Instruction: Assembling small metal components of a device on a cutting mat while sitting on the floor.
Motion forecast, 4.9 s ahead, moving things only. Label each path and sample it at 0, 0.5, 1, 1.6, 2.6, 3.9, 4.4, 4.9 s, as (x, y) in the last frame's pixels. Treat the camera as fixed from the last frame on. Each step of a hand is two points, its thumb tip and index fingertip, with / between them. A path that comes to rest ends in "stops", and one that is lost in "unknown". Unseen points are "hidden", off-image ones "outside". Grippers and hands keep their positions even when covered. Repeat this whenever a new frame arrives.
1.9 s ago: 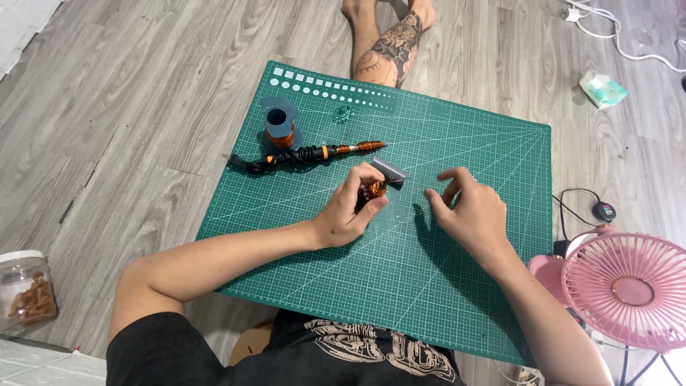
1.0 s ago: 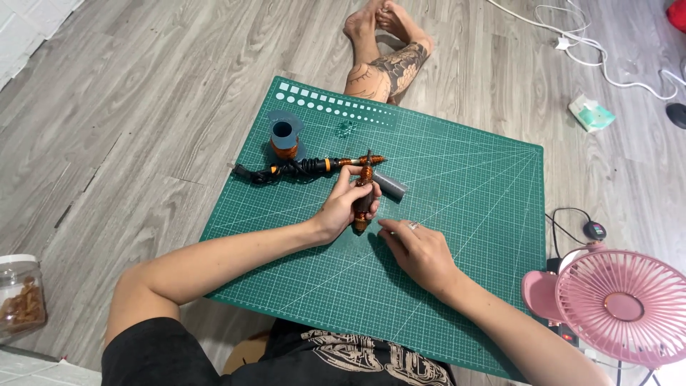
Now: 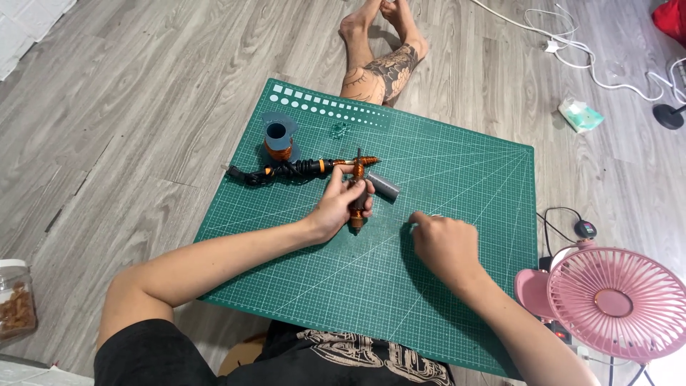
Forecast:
dark motor rotor with copper windings and shaft: (358, 196) (358, 197) (359, 198) (357, 196) (353, 191) (355, 186) (349, 186) (372, 210)
left hand: (359, 180)/(358, 170) (362, 184)/(358, 172) (359, 180)/(360, 175) (355, 174)/(358, 173) (353, 172)/(353, 164) (365, 183)/(363, 167) (358, 179)/(355, 167) (382, 220)/(386, 199)
right hand: (426, 226)/(417, 222) (380, 287)/(374, 279) (374, 295)/(377, 292) (365, 328)/(374, 328) (383, 248)/(371, 223) (423, 211)/(424, 208) (419, 203)/(419, 204) (405, 217)/(397, 209)

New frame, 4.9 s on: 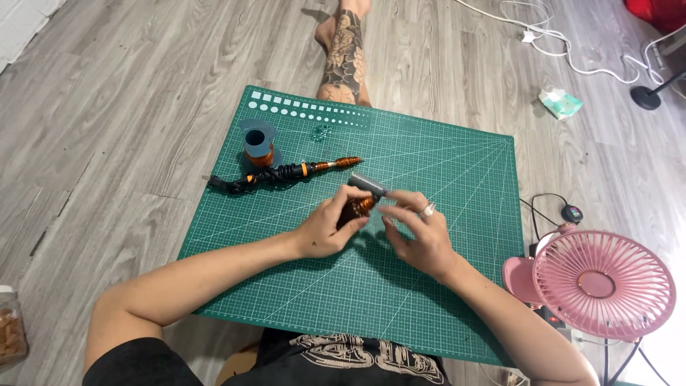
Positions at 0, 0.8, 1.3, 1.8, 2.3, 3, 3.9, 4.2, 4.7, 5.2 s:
dark motor rotor with copper windings and shaft: (355, 209) (353, 204) (362, 234) (361, 225) (359, 233) (359, 233) (357, 233) (356, 217) (356, 226) (356, 219)
left hand: (366, 219)/(368, 197) (365, 212)/(366, 192) (373, 239)/(380, 226) (371, 229)/(380, 213) (366, 239)/(374, 224) (367, 237)/(376, 223) (366, 240)/(377, 213) (369, 223)/(374, 205) (374, 229)/(373, 217) (370, 226)/(377, 209)
right hand: (388, 214)/(379, 207) (387, 217)/(379, 210) (390, 215)/(391, 218) (386, 217)/(385, 212) (388, 217)/(385, 215) (386, 216)/(376, 225) (380, 222)/(380, 221) (386, 211)/(386, 209) (387, 213)/(378, 217) (383, 220)/(379, 217)

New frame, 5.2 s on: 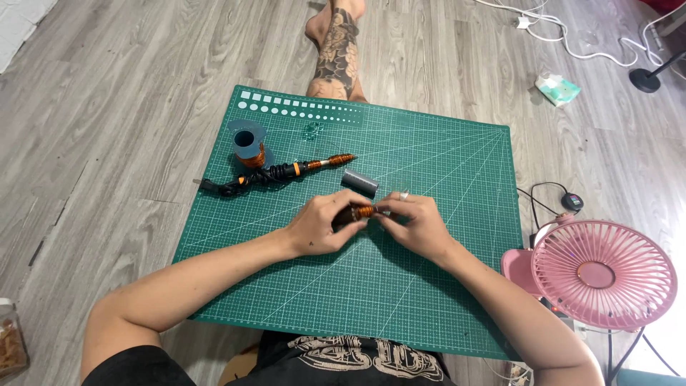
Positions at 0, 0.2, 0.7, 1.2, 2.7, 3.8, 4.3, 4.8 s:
dark motor rotor with copper windings and shaft: (349, 216) (342, 200) (350, 229) (344, 204) (345, 219) (345, 203) (340, 193) (345, 200)
left hand: (364, 222)/(370, 204) (358, 206)/(359, 188) (369, 235)/(365, 223) (359, 202)/(368, 197) (366, 216)/(368, 213) (360, 200)/(370, 190) (349, 186)/(362, 176) (359, 202)/(367, 193)
right hand: (377, 215)/(373, 212) (374, 221)/(370, 219) (377, 212)/(376, 212) (374, 215)/(371, 213) (383, 205)/(385, 187) (376, 212)/(370, 201) (364, 232)/(357, 212) (364, 240)/(359, 230)

